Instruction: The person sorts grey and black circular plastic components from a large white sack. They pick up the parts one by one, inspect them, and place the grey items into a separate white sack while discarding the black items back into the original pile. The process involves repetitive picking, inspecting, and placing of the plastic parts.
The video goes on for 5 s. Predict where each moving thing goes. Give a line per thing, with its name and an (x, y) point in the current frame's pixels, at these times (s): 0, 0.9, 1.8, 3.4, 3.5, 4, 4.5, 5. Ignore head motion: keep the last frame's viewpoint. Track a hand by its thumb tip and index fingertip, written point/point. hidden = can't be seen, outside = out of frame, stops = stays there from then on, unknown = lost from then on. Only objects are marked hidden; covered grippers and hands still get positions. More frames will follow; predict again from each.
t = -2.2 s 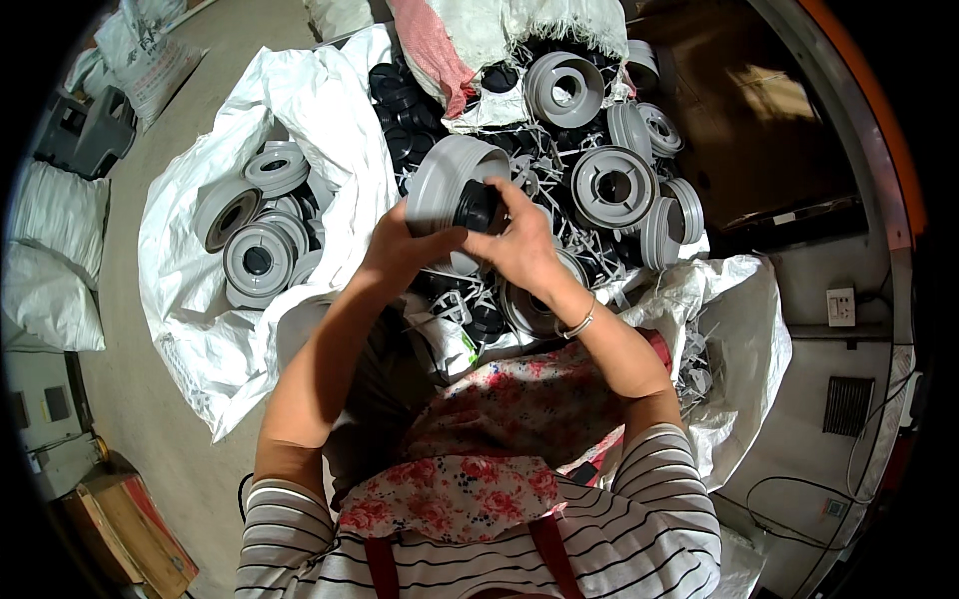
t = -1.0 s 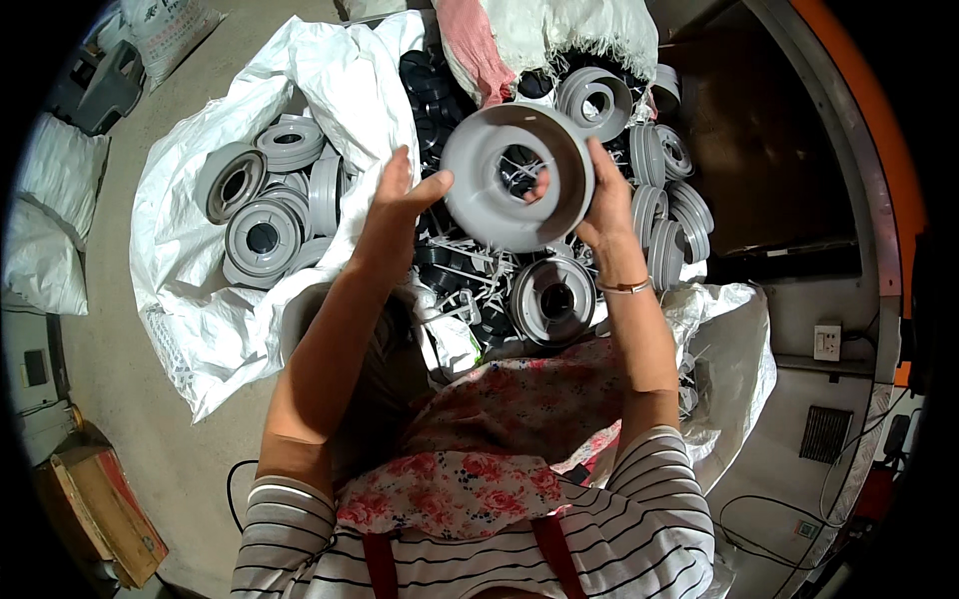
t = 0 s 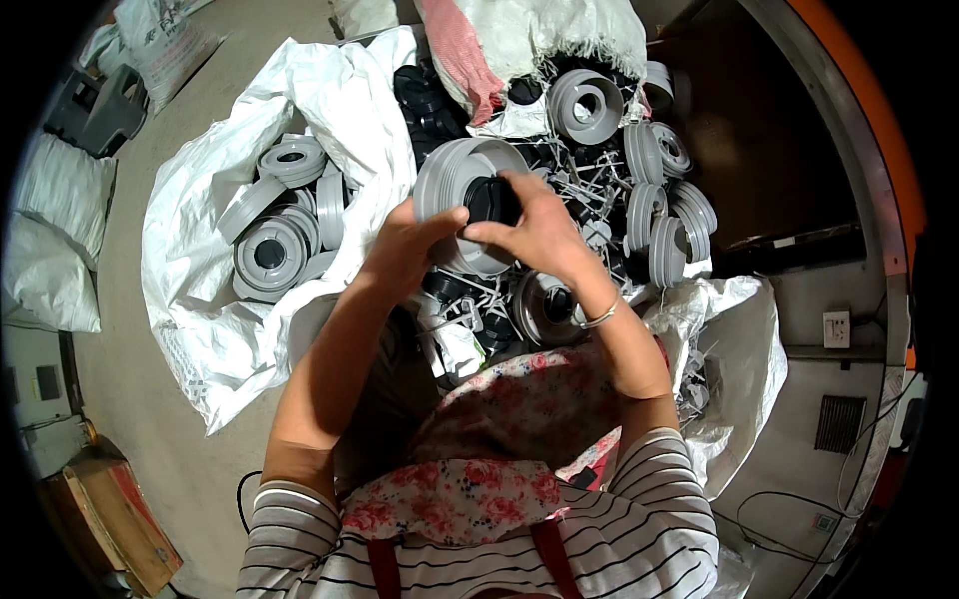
grey plastic ring: (468, 202) (464, 182) (304, 240) stops
grey plastic ring: (584, 106) (584, 106) (422, 168) (488, 218) (487, 218) (480, 230) (481, 239) (466, 183)
black plastic cap: (487, 202) (482, 199) (292, 238) stops
black plastic cap: hidden hidden hidden (502, 226) (502, 226) (496, 238) (499, 246) hidden
left hand: (459, 216)/(464, 204) (469, 239)/(445, 200) (425, 185)/(427, 183) (481, 244)/(481, 233) (483, 245)/(481, 233) (473, 244)/(475, 238) (480, 253)/(481, 245) (475, 251)/(446, 179)
right hand: (479, 225)/(503, 184) (490, 189)/(486, 234) (463, 201)/(460, 174) (483, 258)/(504, 196) (483, 257)/(504, 196) (487, 269)/(495, 208) (493, 275)/(491, 223) (553, 207)/(544, 223)

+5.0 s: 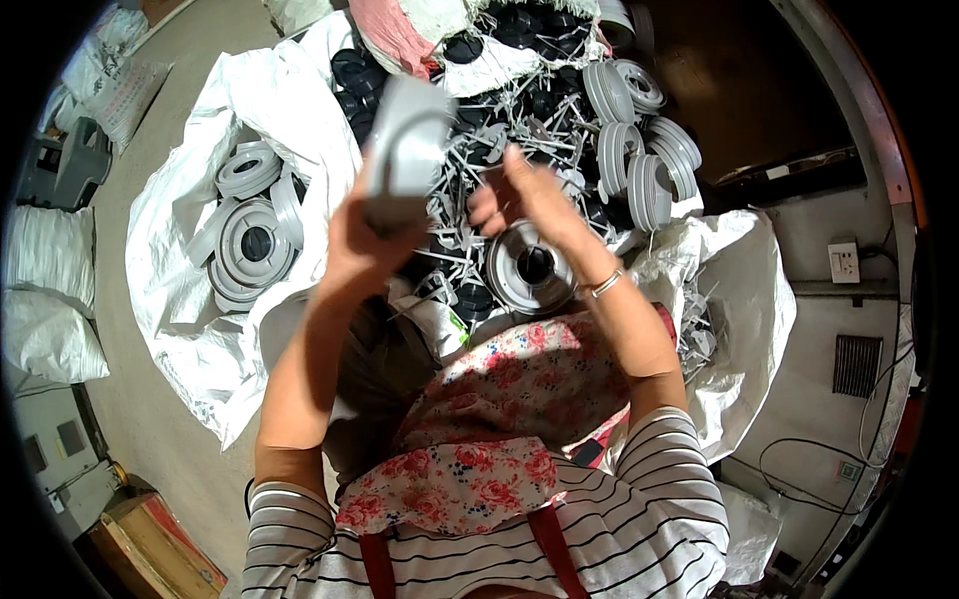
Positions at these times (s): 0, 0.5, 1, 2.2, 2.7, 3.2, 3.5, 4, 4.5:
grey plastic ring: (408, 150) (238, 189) stops
grey plastic ring: (532, 267) (516, 246) (426, 175) (451, 190) (209, 212) (237, 278) stops
grey plastic ring: (619, 159) (619, 159) (619, 159) (619, 159) (627, 148) (429, 175) (447, 150) (426, 175) (437, 193)
black plastic cap: hidden hidden hidden (471, 187) (205, 215) (239, 279) stops
black plastic cap: hidden hidden hidden hidden hidden hidden (529, 209) (459, 167) (457, 203)
left hand: (419, 219)/(374, 150) (461, 295)/(498, 242) (442, 183)/(419, 175) (449, 216)/(447, 206) (350, 159)/(270, 141) (418, 165)/(429, 162) (447, 203)/(421, 142) (424, 180)/(424, 171) (430, 201)/(434, 195)
right hand: (502, 157)/(501, 176) (531, 239)/(539, 208) (554, 157)/(557, 146) (459, 205)/(465, 194) (599, 152)/(636, 142) (472, 218)/(465, 173) (515, 208)/(525, 204) (476, 185)/(483, 178) (456, 232)/(453, 169)

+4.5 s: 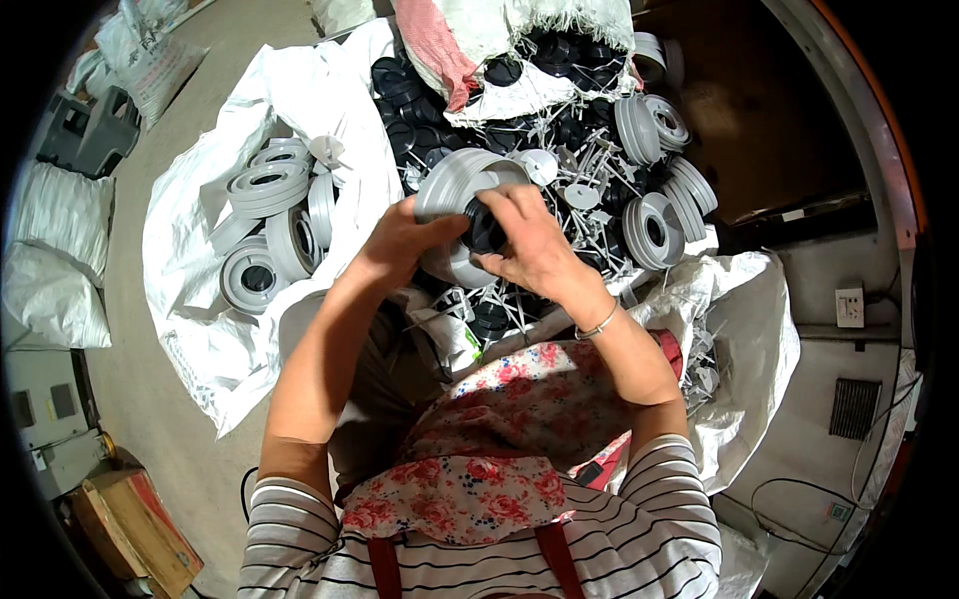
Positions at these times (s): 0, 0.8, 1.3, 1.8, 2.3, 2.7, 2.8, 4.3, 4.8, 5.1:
grey plastic ring: (469, 214) (390, 166) (194, 287) stops
grey plastic ring: (652, 232) (652, 232) (655, 227) (577, 187) (473, 193) (484, 194) (488, 203) (270, 144) stops
grey plastic ring: (637, 129) (637, 129) (637, 129) (637, 129) (637, 129) (637, 129) (637, 129) (636, 137) (472, 175) (453, 174)
black plastic cap: (484, 225) (296, 256) (192, 283) stops
black plastic cap: hidden hidden hidden hidden (630, 205) (510, 201) (509, 200) hidden hidden hidden
left hand: (464, 221)/(467, 216) (398, 240)/(344, 171) (335, 142)/(330, 126) (488, 202)/(481, 193) (486, 191)/(480, 197) (485, 192)/(492, 202) (489, 209)/(493, 215) (430, 192)/(403, 157) (463, 184)/(455, 178) (449, 172)/(449, 171)
right hand: (484, 253)/(488, 192) (491, 177)/(467, 215) (653, 202)/(675, 202) (566, 247)/(571, 211) (628, 210)/(636, 208) (528, 226)/(535, 216) (508, 230)/(519, 191) (607, 141)/(616, 143) (581, 113)/(591, 106) (572, 138)/(575, 133)

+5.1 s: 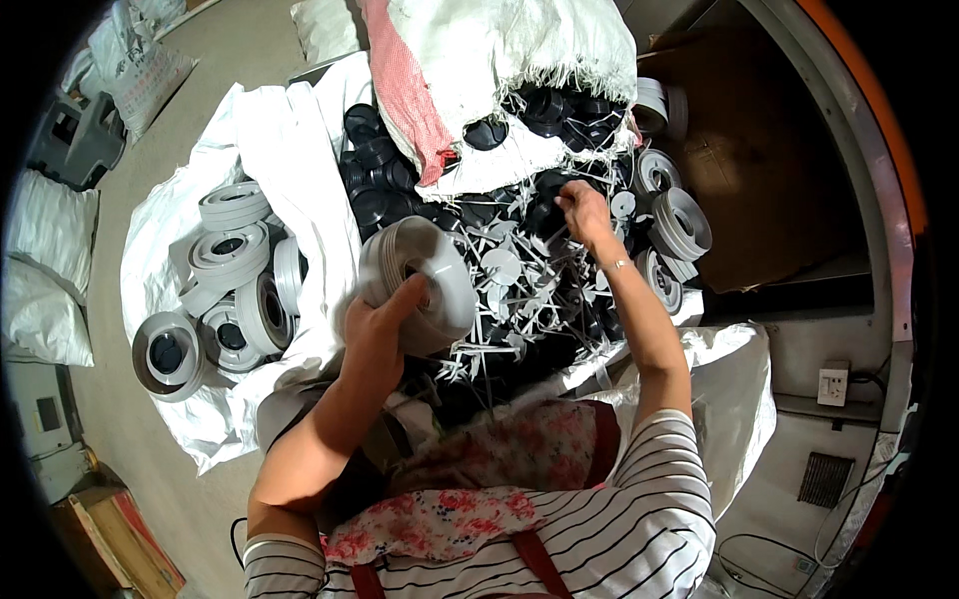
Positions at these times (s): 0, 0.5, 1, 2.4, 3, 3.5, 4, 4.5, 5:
grey plastic ring: (417, 285) (457, 299) (472, 326) (357, 230) (244, 232) stops
grey plastic ring: (680, 223) (680, 223) (680, 223) (680, 223) (675, 222) (498, 291) (417, 261) (413, 276) (425, 285)
grey plastic ring: hidden hidden hidden hidden hidden (542, 318) (473, 352) stops
black plastic cap: (551, 195) (484, 280) (492, 311) hidden (244, 227) stops
black plastic cap: hidden hidden hidden hidden hidden hidden hidden (554, 238) (468, 243)
left hand: (412, 281)/(415, 270) (442, 318)/(452, 292) (439, 328)/(464, 313) (399, 314)/(343, 251) (412, 306)/(399, 255) (465, 297)/(466, 285) (429, 272)/(409, 253) (442, 289)/(421, 262) (432, 299)/(439, 293)
right hand: (558, 204)/(562, 198) (481, 332)/(470, 267) (487, 368)/(476, 301) (539, 263)/(546, 265) (665, 268)/(694, 244) (540, 362)/(542, 306) (542, 220)/(556, 196) (546, 211)/(570, 204) (490, 274)/(498, 241)

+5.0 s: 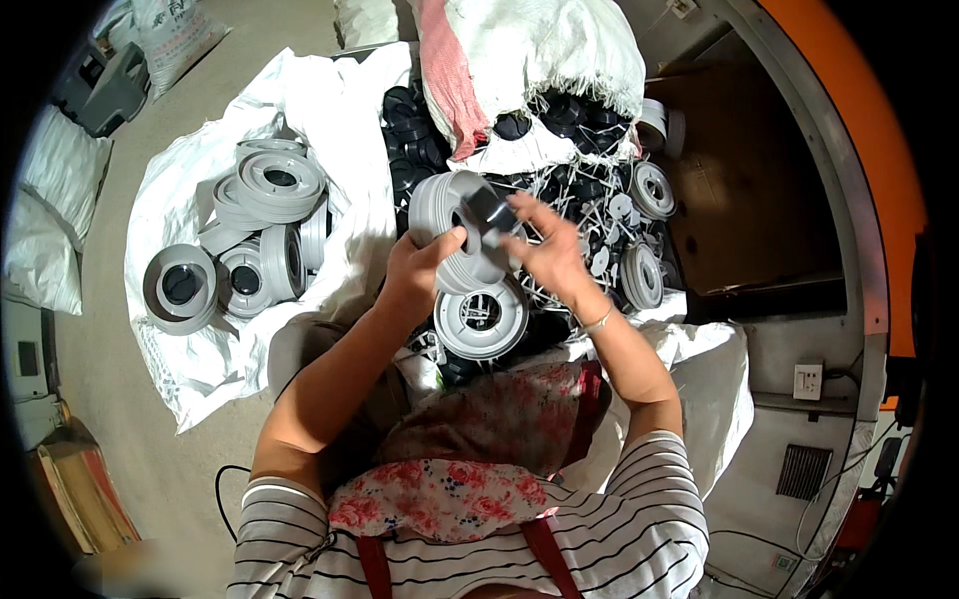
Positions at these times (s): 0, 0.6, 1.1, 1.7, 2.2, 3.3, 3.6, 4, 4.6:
grey plastic ring: (457, 231) (486, 261) (477, 252) (232, 282) stops
grey plastic ring: (479, 313) (479, 313) (479, 313) (478, 305) (481, 271) (510, 261) (500, 250) (503, 271) (504, 255)
black plastic cap: (489, 211) (495, 267) (492, 249) (341, 262) (228, 278) stops
black plastic cap: hidden hidden hidden hidden hidden (515, 256) (513, 252) (514, 278) (515, 260)
left hand: (462, 243)/(466, 241) (479, 277)/(482, 268) (483, 282)/(469, 263) (448, 254)/(417, 217) (473, 292)/(473, 252) (489, 260)/(502, 252) (492, 270)/(492, 256) (493, 273)/(496, 266) (503, 286)/(496, 268)
right hand: (505, 239)/(515, 212) (505, 303)/(506, 238) (501, 254)/(498, 269) (497, 292)/(515, 285) (587, 191)/(584, 181) (528, 243)/(532, 235) (506, 281)/(530, 231) (535, 303)/(516, 253) (512, 291)/(526, 235)

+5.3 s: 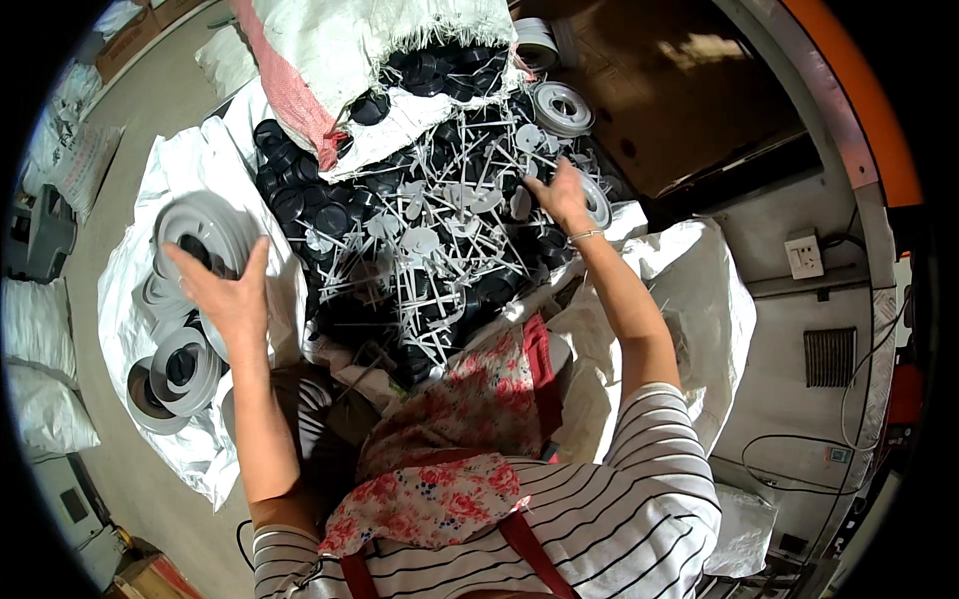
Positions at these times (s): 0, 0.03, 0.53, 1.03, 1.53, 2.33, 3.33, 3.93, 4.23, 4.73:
grey plastic ring: (205, 243) (197, 283) stops
grey plastic ring: (589, 202) (590, 202) (417, 236) (316, 231) (314, 232) (351, 239) (333, 250) (300, 288) stops
grey plastic ring: (562, 109) (562, 109) (562, 109) (571, 126) (474, 275) stops
grey plastic ring: hidden hidden hidden hidden hidden (534, 124) (534, 124) (368, 228) (324, 243) (350, 248)
black plastic cap: (192, 252) (197, 284) stops
left hand: (264, 244)/(184, 236) (262, 245)/(184, 236) (399, 303)/(412, 262) (322, 264)/(312, 248) (329, 252)/(324, 239) (345, 252)/(354, 236) (369, 295)/(336, 251) (369, 282)/(363, 236) (347, 245)/(334, 238) (348, 251)/(361, 239)
right hand: (521, 185)/(551, 161) (533, 189)/(563, 166) (455, 278)/(440, 249) (544, 141)/(561, 125) (475, 160)/(488, 164) (391, 250)/(394, 224) (388, 215)/(410, 252) (439, 157)/(438, 195) (494, 174)/(493, 168) (395, 266)/(385, 221)

